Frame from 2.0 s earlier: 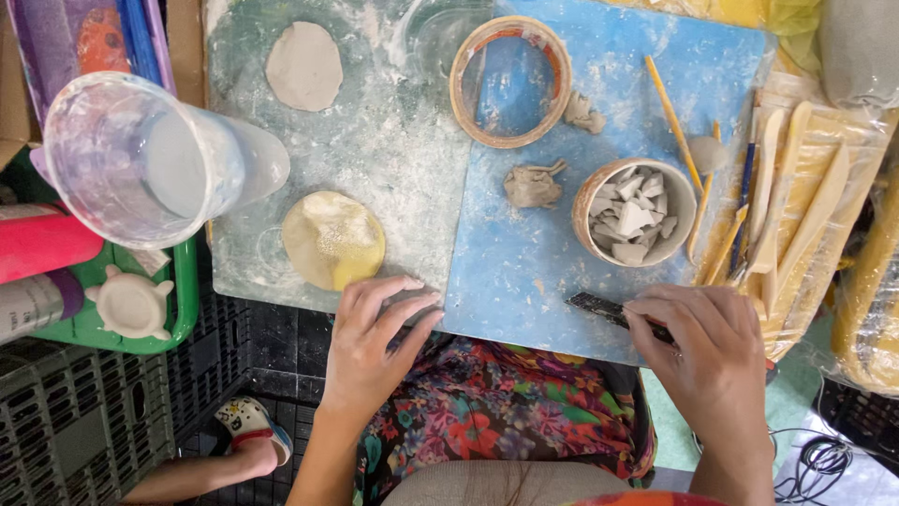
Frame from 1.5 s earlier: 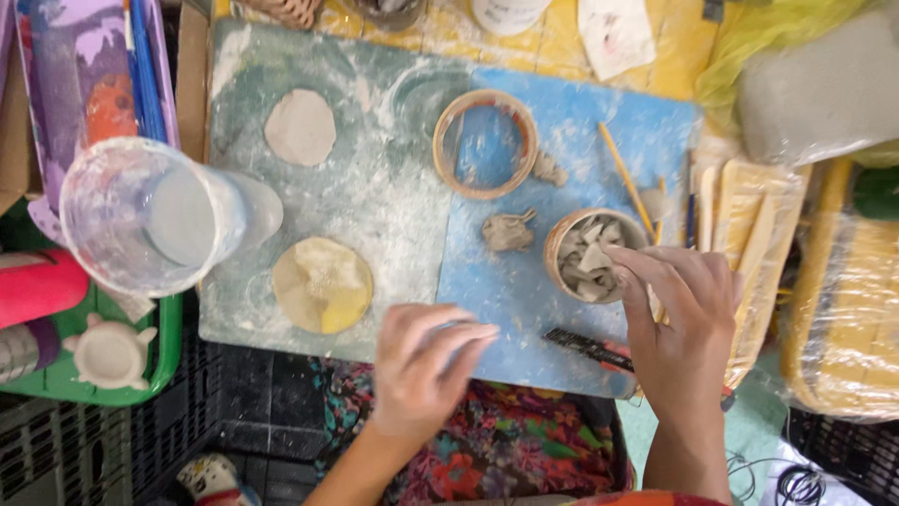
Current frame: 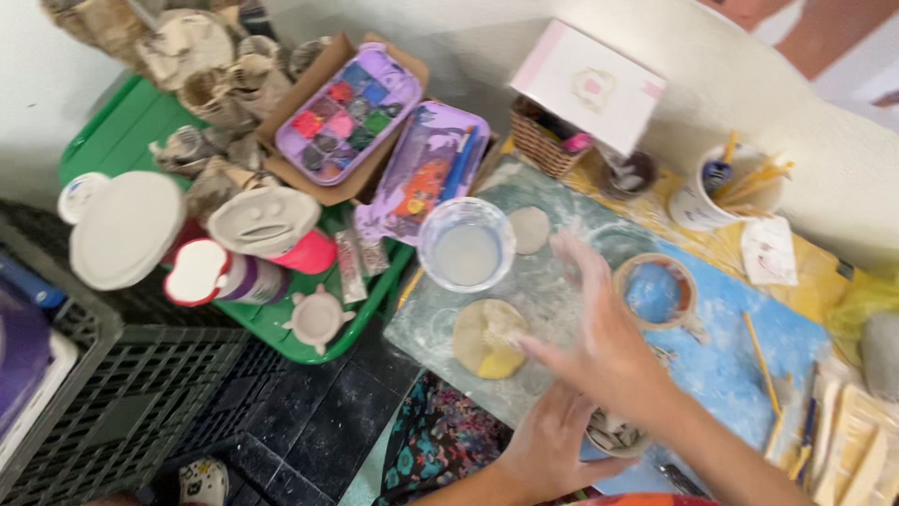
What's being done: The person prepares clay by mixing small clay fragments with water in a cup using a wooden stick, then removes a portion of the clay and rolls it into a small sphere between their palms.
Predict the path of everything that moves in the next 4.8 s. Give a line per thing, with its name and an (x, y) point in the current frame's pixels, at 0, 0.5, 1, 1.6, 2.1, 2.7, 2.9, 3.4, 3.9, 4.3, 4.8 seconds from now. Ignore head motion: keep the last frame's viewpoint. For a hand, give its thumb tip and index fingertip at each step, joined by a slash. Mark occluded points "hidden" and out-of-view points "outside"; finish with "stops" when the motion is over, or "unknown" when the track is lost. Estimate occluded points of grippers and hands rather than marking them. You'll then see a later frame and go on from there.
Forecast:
paper cup of clay fragments: (615, 433) (608, 418) (617, 410) (621, 407) stops
tall clear plastic water cup: (466, 246) (488, 257) (830, 493) outside (742, 486) (746, 488) (751, 488) (736, 488) (732, 494) (735, 483) (734, 465)
left hand: (627, 463)/(604, 384) (623, 459)/(601, 381) (631, 461)/(623, 378) (620, 433)/(641, 388) (627, 472)/(639, 384) (624, 462)/(640, 402) (617, 454)/(637, 417) (623, 457)/(631, 385) stops
right hand: (520, 344)/(572, 238) (486, 314)/(509, 213) (725, 496)/(798, 409) outside/(761, 426) outside/(757, 433) outside/(752, 436) outside/(755, 434) outside/(755, 431) outside/(762, 433) outside/(749, 430) outside/(754, 420)

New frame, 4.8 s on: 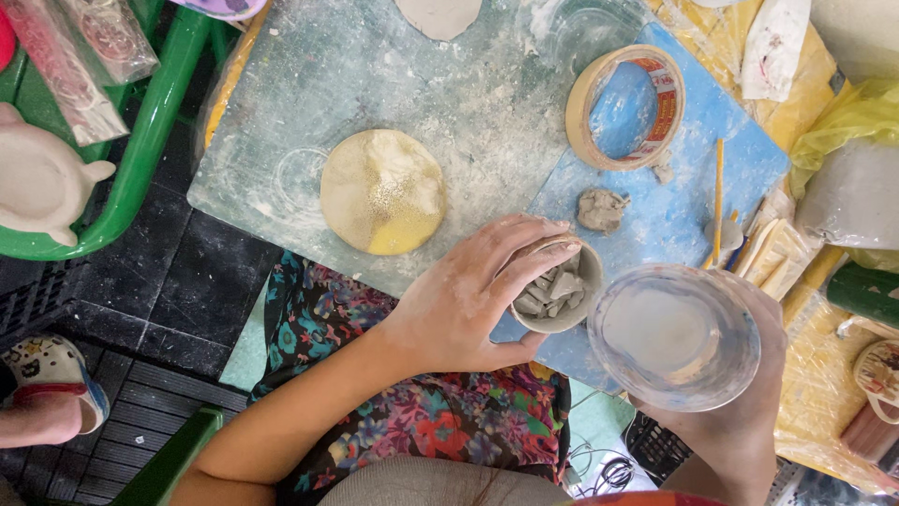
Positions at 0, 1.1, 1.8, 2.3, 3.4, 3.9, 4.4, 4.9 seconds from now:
paper cup of clay fragments: (553, 285) (556, 287) (554, 284) (554, 283) (540, 311) (542, 310) (542, 309) (527, 306)
tall clear plastic water cup: (671, 336) (678, 346) (664, 349) (655, 343) (779, 237) outside outside outside
left hand: (540, 336)/(569, 248) (552, 336)/(562, 287) (554, 336)/(544, 268) (552, 340)/(549, 261) (537, 359)/(543, 265) (532, 357)/(538, 249) (533, 357)/(543, 254) (536, 359)/(524, 260)
right hand: (617, 376)/(710, 287) (616, 375)/(709, 286) (615, 382)/(698, 289) (615, 382)/(702, 291) (712, 314)/outside outside outside (720, 371)/(744, 312)

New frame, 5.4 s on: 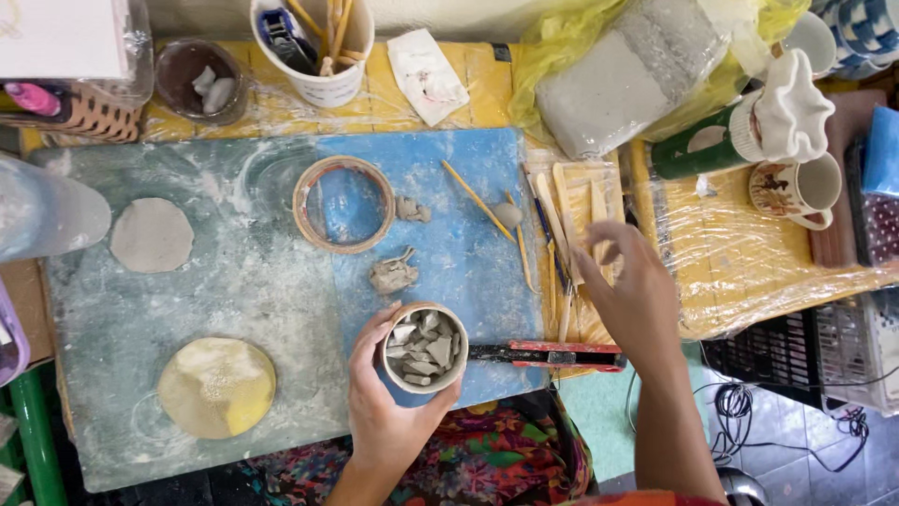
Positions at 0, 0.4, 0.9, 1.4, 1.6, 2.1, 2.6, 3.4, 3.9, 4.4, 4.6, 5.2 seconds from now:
paper cup of clay fragments: (423, 350) (428, 346) (431, 338) (431, 333) (432, 331) (428, 327) (426, 326) (424, 324) (429, 323) (429, 324) (424, 329) (92, 428)
flat wooden stick: (600, 225) (594, 222) (536, 336) (458, 349) (450, 346) (450, 343) (452, 340) (445, 330) (459, 339) (435, 326) (434, 337) (381, 344)
left hand: (460, 373)/(385, 325) (461, 367)/(385, 329) (464, 367)/(394, 310) (464, 369)/(395, 306) (464, 368)/(397, 305) (466, 360)/(393, 302) (463, 360)/(390, 302) (469, 354)/(385, 299) (471, 355)/(392, 299) (459, 349)/(395, 297) (455, 352)/(391, 294) (190, 447)/outside
right hand: (575, 252)/(588, 231) (588, 251)/(590, 229) (550, 336)/(519, 334) (504, 400)/(527, 402) (490, 442)/(519, 413) (546, 384)/(523, 385) (505, 430)/(524, 402) (512, 409)/(519, 390) (495, 436)/(530, 414) (448, 410)/(479, 404) (455, 427)/(481, 416) (408, 450)/(420, 433)

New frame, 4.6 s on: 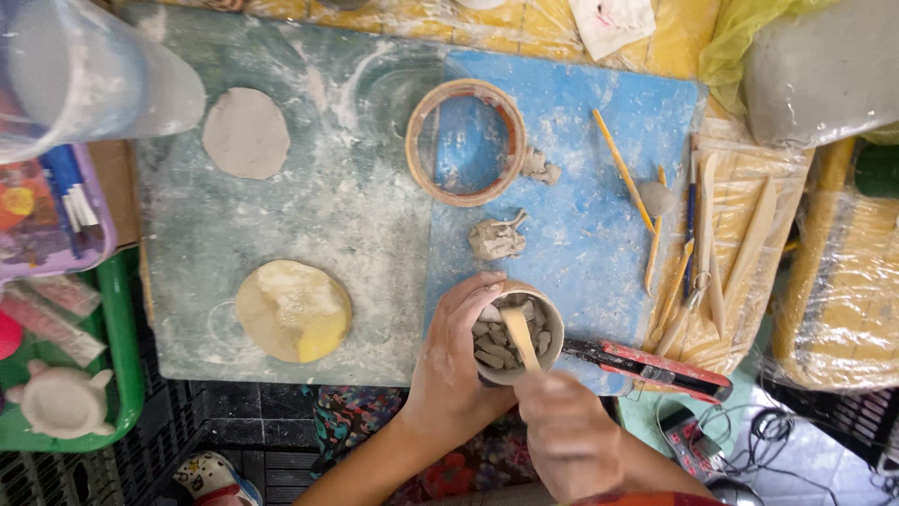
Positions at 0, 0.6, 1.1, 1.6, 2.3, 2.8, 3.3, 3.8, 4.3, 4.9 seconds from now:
paper cup of clay fragments: (515, 335) (163, 393) outside outside outside outside outside outside outside outside
flat wooden stick: (525, 349) (476, 349) outside (177, 471) (223, 432) (216, 426) (218, 424) (217, 427) (217, 422) (348, 398)
left hand: (539, 366)/(493, 289) (257, 421)/(32, 344) outside unknown
right hand: (526, 460)/(555, 453) (473, 476)/(487, 455) (306, 489)/(305, 501) (160, 467)/(62, 407) (189, 407)/(133, 381) (180, 402)/(123, 380) (179, 402)/(127, 376) (179, 407)/(130, 380) (174, 404)/(130, 373) (344, 484)/(329, 463)

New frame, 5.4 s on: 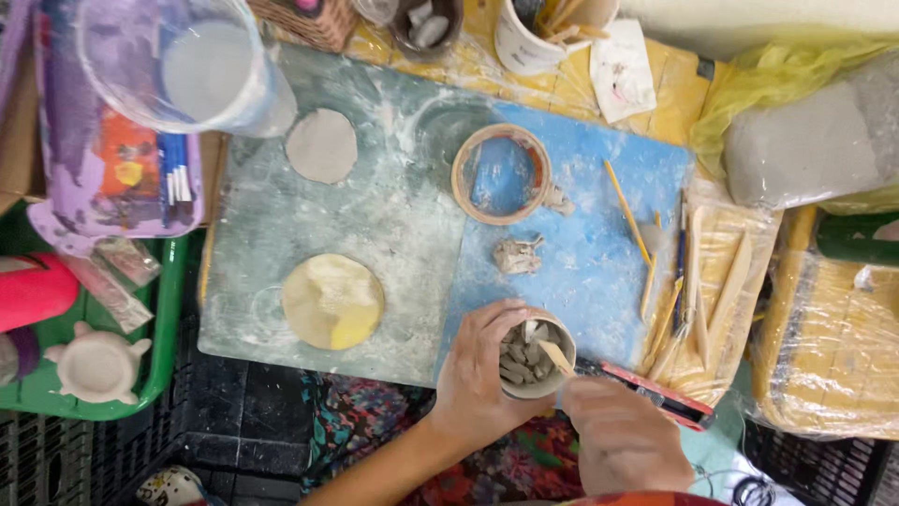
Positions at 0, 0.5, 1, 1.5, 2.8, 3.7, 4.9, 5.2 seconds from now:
flat wooden stick: (560, 363) (559, 341) (559, 334) (548, 339) (549, 344) (533, 329) (574, 355) (566, 340)
right hand: (590, 472)/(608, 448) (628, 464)/(621, 436) (608, 454)/(628, 429) (605, 450)/(600, 422) (575, 412)/(577, 417) (585, 421)/(609, 425) (752, 438)/(681, 444) (669, 415)/(640, 426)

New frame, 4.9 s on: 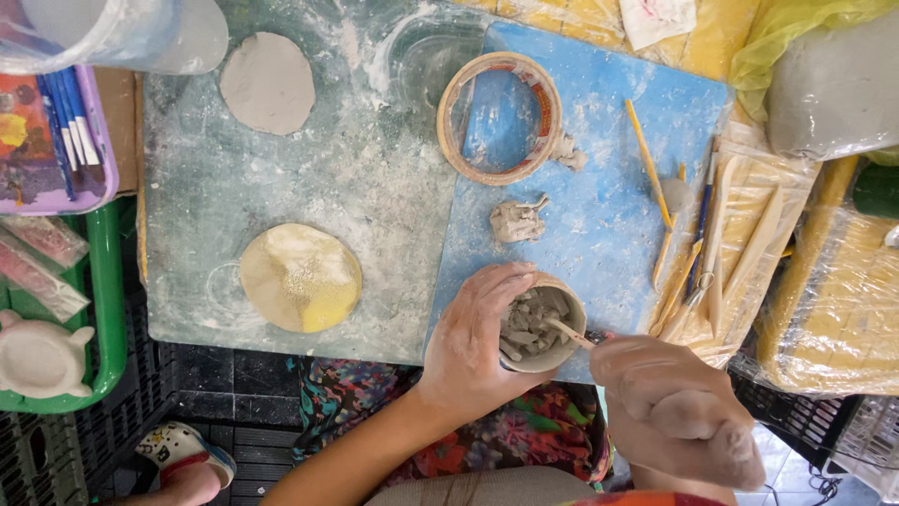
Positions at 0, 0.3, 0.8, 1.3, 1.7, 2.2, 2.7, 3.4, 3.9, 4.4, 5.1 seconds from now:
flat wooden stick: (576, 337) (570, 329) (568, 327) (568, 333) (578, 340) (512, 337) (518, 343) (555, 373) (576, 360) (538, 361) (530, 359)
left hand: (566, 358)/(528, 277) (556, 357)/(526, 277) (557, 360)/(529, 282) (560, 359)/(529, 279) (564, 358)/(528, 279) (552, 338)/(526, 271) (558, 347)/(525, 274) (568, 364)/(530, 273) stops
right hand: (776, 445)/(690, 435) (690, 431)/(648, 423) (686, 439)/(643, 420) (680, 466)/(623, 431) (732, 463)/(650, 449) (560, 453)/(549, 435) (523, 450)/(568, 446) (606, 496)/(613, 481) (773, 451)/(690, 448) (665, 460)/(616, 446) (534, 436)/(575, 456)

